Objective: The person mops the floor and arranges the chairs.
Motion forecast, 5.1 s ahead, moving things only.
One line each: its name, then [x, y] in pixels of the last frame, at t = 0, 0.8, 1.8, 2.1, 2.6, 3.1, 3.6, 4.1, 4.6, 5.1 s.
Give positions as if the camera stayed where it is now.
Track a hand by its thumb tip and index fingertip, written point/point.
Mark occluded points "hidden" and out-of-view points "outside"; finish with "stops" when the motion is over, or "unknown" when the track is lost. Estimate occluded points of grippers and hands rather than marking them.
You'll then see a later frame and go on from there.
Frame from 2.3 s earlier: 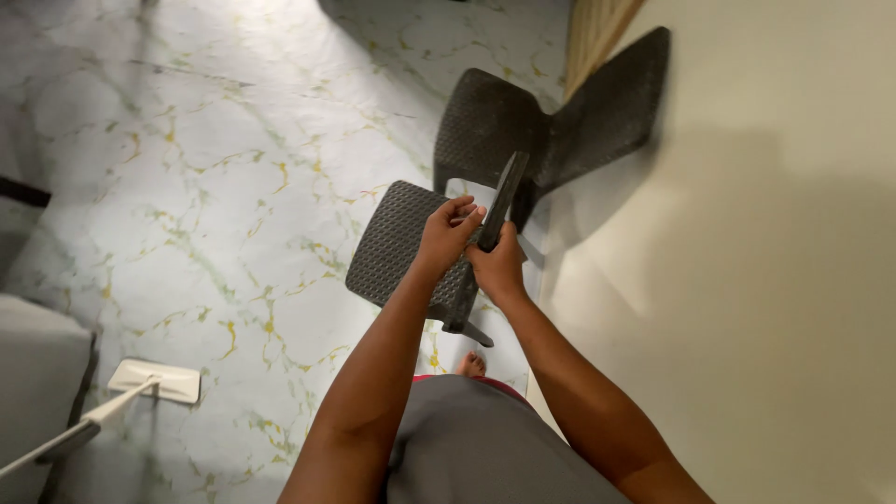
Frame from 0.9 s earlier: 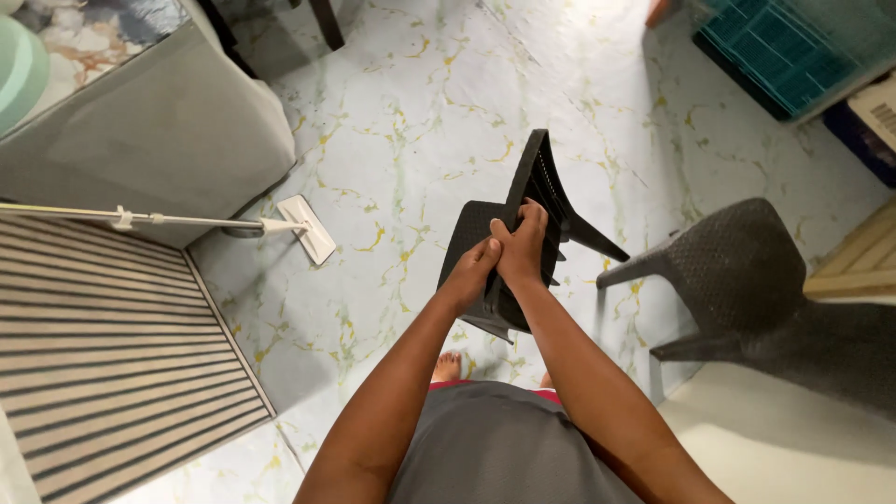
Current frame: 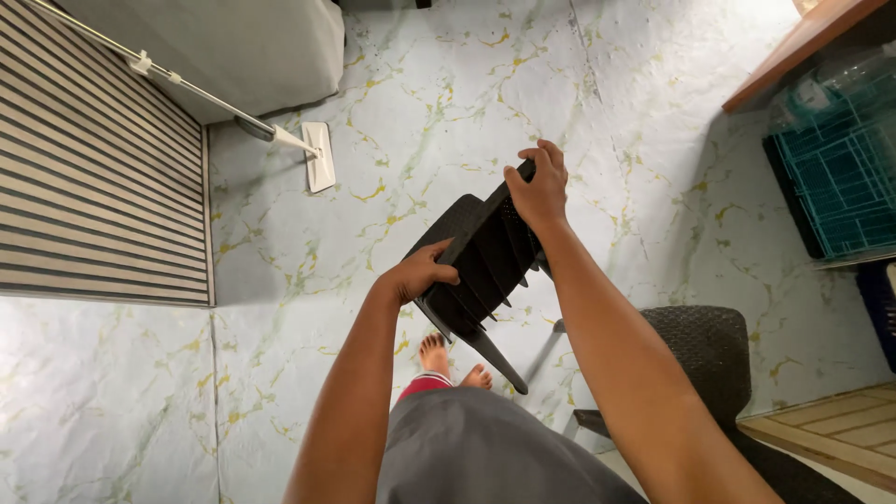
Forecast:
black plastic chair: [479, 263] [462, 261] [532, 256] [560, 246] [590, 222] [579, 202] [572, 155] [581, 104] [596, 32] outside
left hand: [455, 280]/[470, 255] [403, 268]/[420, 285] [461, 296]/[472, 306] [492, 266]/[503, 277] [528, 228]/[534, 239] [520, 200]/[526, 208] [495, 157]/[508, 153] [493, 105]/[510, 103] [525, 58]/[534, 63] outside
right hand: [505, 167]/[524, 153] [495, 170]/[508, 156] [588, 163]/[589, 167] [631, 159]/[630, 163] [695, 166]/[694, 172] [691, 131]/[645, 147] [665, 78]/[625, 102] [667, 30]/[628, 58] outside/[664, 17] outside

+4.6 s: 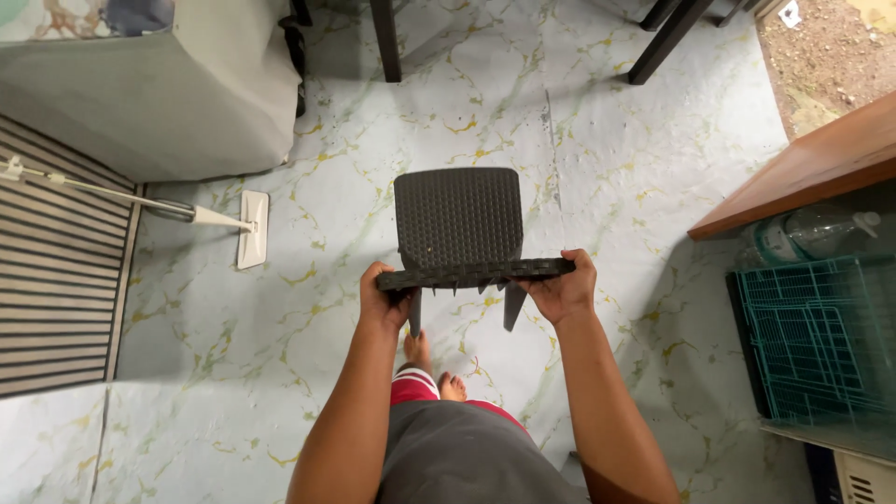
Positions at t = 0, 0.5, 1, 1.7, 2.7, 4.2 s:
black plastic chair: [462, 256] [457, 179] [461, 111] [488, 34] outside outside
left hand: [386, 265]/[395, 271] [391, 172]/[397, 177] [396, 100]/[400, 106] [434, 18]/[435, 24] outside outside
right hand: [567, 251]/[537, 257] [554, 161]/[531, 170] [550, 85]/[534, 96] outside outside outside

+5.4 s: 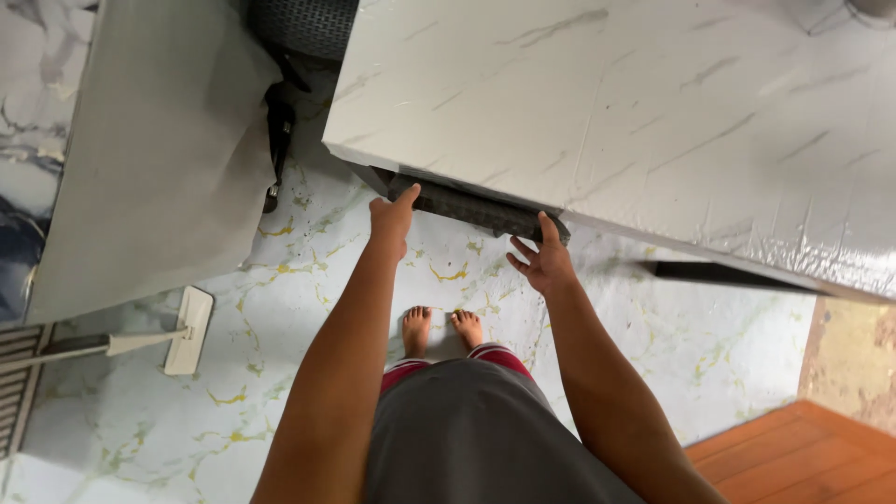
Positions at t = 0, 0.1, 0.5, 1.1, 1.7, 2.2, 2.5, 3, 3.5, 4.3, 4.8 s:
black plastic chair: [476, 210] [476, 207] [470, 178] stops
left hand: [417, 188]/[393, 204] [407, 204]/[383, 213] [360, 289]/[359, 283] [269, 456]/[277, 438] outside outside outside outside outside outside outside
right hand: [542, 215]/[534, 218] [543, 216]/[537, 220] [507, 248]/[524, 242] [414, 326]/[426, 316] [290, 454]/[308, 425] outside outside outside outside outside outside

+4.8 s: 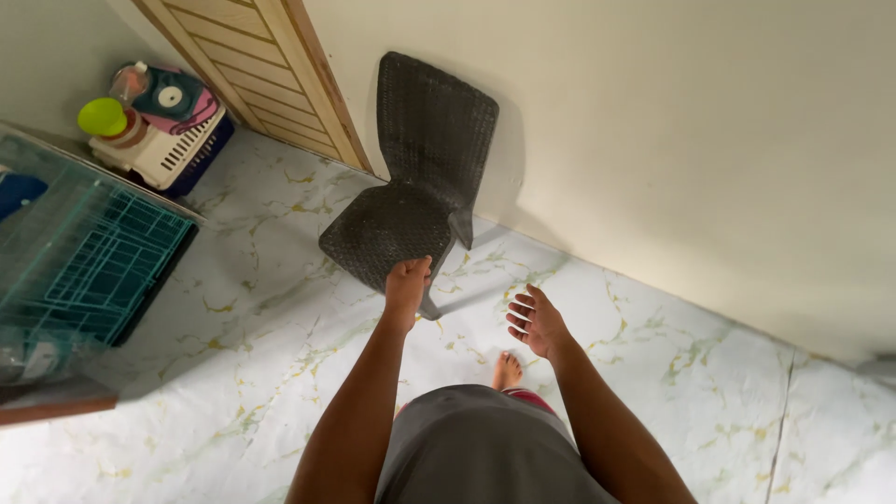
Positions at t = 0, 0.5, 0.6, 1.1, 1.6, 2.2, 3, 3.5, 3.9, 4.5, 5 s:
black plastic chair: [417, 189] [417, 189] [417, 189] [417, 189] [409, 184] [408, 197] [362, 262] [335, 273] [332, 274] [328, 286] [334, 306]
left hand: [427, 259]/[427, 265] [490, 220]/[480, 228] [491, 210]/[481, 219] [481, 140]/[475, 151] [439, 113]/[436, 129] [414, 132]/[410, 150] [349, 217]/[369, 224] [311, 257]/[326, 259] [324, 275]/[338, 269] [319, 290]/[334, 285] [296, 320]/[313, 311]
right hand: [529, 288]/[515, 298] [574, 224]/[559, 236] [574, 210]/[559, 222] [545, 128]/[535, 141] [466, 69]/[471, 68] [432, 92]/[448, 63] [327, 206]/[324, 192] [288, 251]/[288, 237] [289, 254]/[288, 241] [287, 271]/[281, 255] [216, 234]/[234, 225]

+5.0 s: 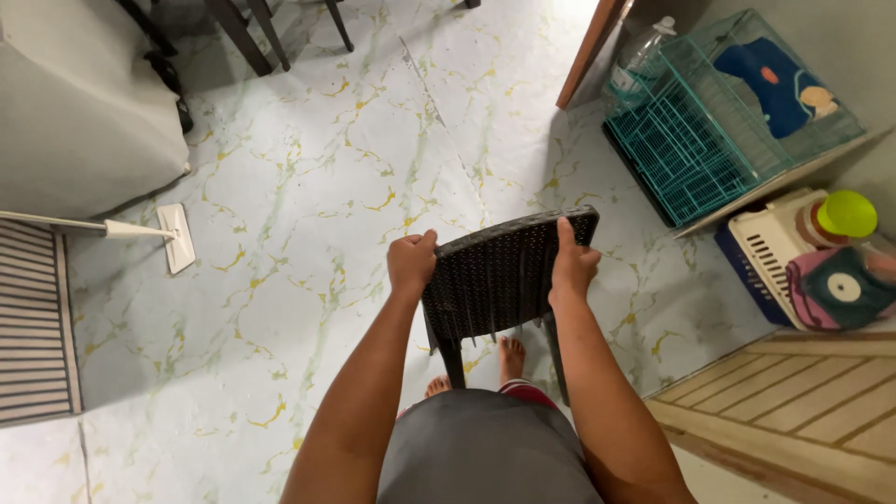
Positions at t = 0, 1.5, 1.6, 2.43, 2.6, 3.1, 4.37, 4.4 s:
black plastic chair: [497, 283] [495, 234] [482, 223] [411, 176] [408, 168] [405, 133] [371, 34] [370, 29]
left hand: [433, 232]/[436, 251] [402, 219]/[415, 232] [390, 209]/[401, 224] [337, 164]/[348, 164] [331, 150]/[342, 148] [311, 92]/[322, 105] [310, 19]/[320, 20] [310, 16]/[320, 16]
right hand: [562, 223]/[575, 245] [562, 157]/[567, 176] [552, 148]/[555, 165] [485, 111]/[477, 118] [480, 99]/[470, 107] [460, 53]/[458, 70] outside/[434, 4] outside/[434, 0]

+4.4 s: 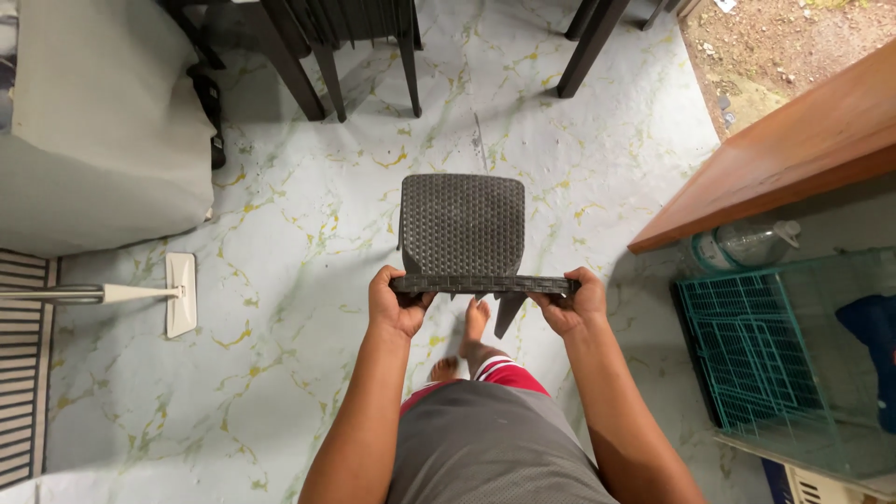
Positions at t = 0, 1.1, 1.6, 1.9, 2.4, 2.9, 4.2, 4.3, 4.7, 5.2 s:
black plastic chair: [466, 265] [492, 134] [494, 83] [498, 60] [499, 39] [505, 50] [502, 19] stops
left hand: [399, 270]/[410, 268] [447, 59]/[455, 64] outside outside outside outside outside/[459, 15] [451, 2]/[455, 29] [443, 63]/[442, 80] [429, 165]/[429, 175]
right hand: [569, 272]/[560, 276] [592, 70]/[582, 79] [588, 2]/[577, 11] outside outside outside [554, 8]/[545, 30] [547, 27]/[540, 45] [534, 80]/[530, 94] [519, 139]/[515, 149]

